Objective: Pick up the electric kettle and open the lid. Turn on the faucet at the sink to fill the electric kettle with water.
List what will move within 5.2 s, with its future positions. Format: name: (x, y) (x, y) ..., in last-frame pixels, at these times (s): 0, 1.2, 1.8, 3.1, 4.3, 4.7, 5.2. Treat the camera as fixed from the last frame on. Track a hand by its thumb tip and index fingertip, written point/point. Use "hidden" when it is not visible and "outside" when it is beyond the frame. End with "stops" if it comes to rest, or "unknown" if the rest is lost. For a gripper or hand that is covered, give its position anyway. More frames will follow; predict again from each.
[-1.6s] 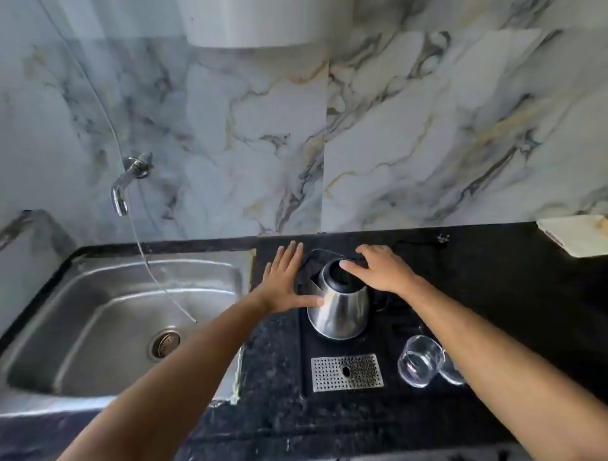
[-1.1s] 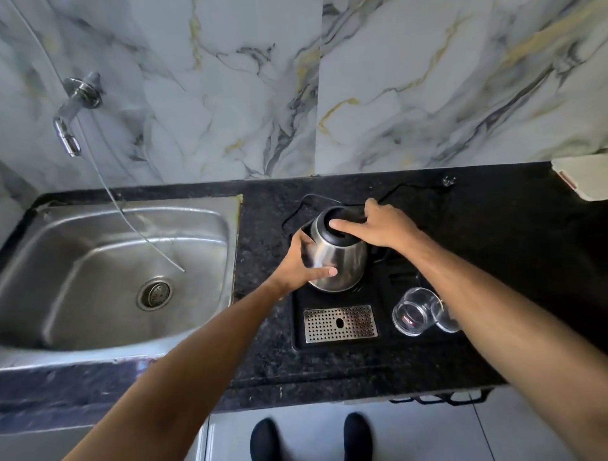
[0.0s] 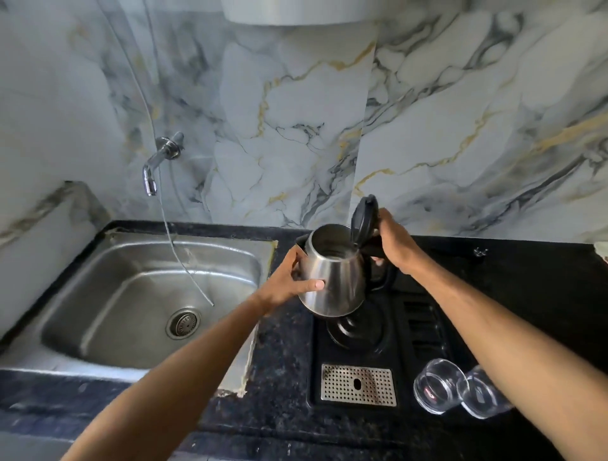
steel electric kettle with black lid and handle: (333, 274) (151, 233) (142, 224) stops
left hand: (322, 285)/(308, 257) (157, 185)/(153, 181) (157, 185)/(144, 185) (127, 156)/(150, 177) (150, 186)/(153, 180) (151, 189)/(152, 181) (158, 189)/(150, 182)
right hand: (371, 209)/(365, 231) (176, 184)/(191, 206) (168, 179)/(185, 202) (164, 178)/(178, 198) (171, 179)/(182, 198) stops

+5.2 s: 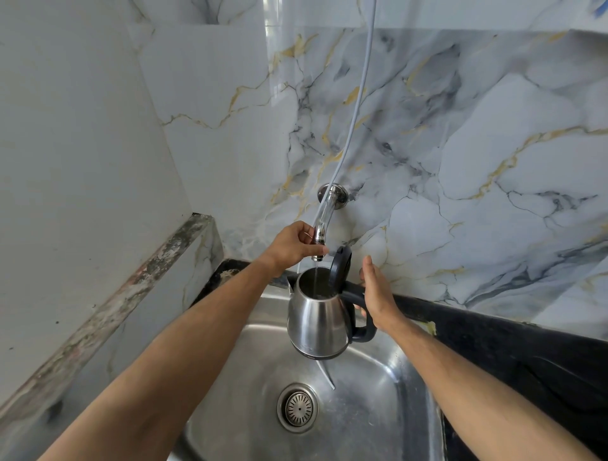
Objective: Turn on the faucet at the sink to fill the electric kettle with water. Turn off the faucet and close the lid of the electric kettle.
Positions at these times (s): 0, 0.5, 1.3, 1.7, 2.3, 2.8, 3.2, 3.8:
steel electric kettle with black lid and handle: (320, 316) (320, 312) (320, 310) (340, 335) (428, 364) (454, 375) (446, 375) (479, 391)
left hand: (327, 254)/(314, 241) (332, 251)/(314, 243) (308, 250)/(313, 244) (313, 266)/(318, 292) (425, 288)/(415, 311) (454, 320)/(429, 326) (445, 314)/(399, 301) (405, 271)/(437, 316)
right hand: (366, 254)/(354, 271) (367, 250)/(355, 267) (365, 249)/(359, 273) (366, 278)/(380, 296) (456, 314)/(486, 324) (510, 319)/(528, 336) (507, 321)/(524, 337) (546, 327)/(560, 348)

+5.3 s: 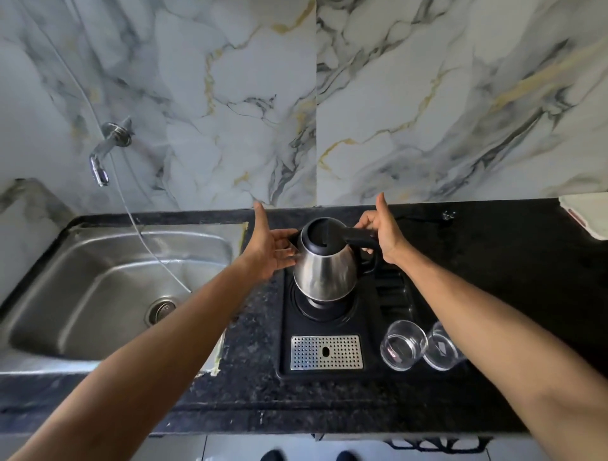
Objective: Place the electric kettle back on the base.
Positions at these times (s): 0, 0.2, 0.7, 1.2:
steel electric kettle with black lid and handle: (326, 262) (321, 271) (319, 277) (321, 283)
left hand: (258, 202)/(301, 236) (253, 213)/(295, 248) (258, 217)/(294, 254) (271, 224)/(301, 259)
right hand: (375, 191)/(357, 231) (366, 201)/(350, 240) (364, 207)/(350, 246) (364, 217)/(355, 255)

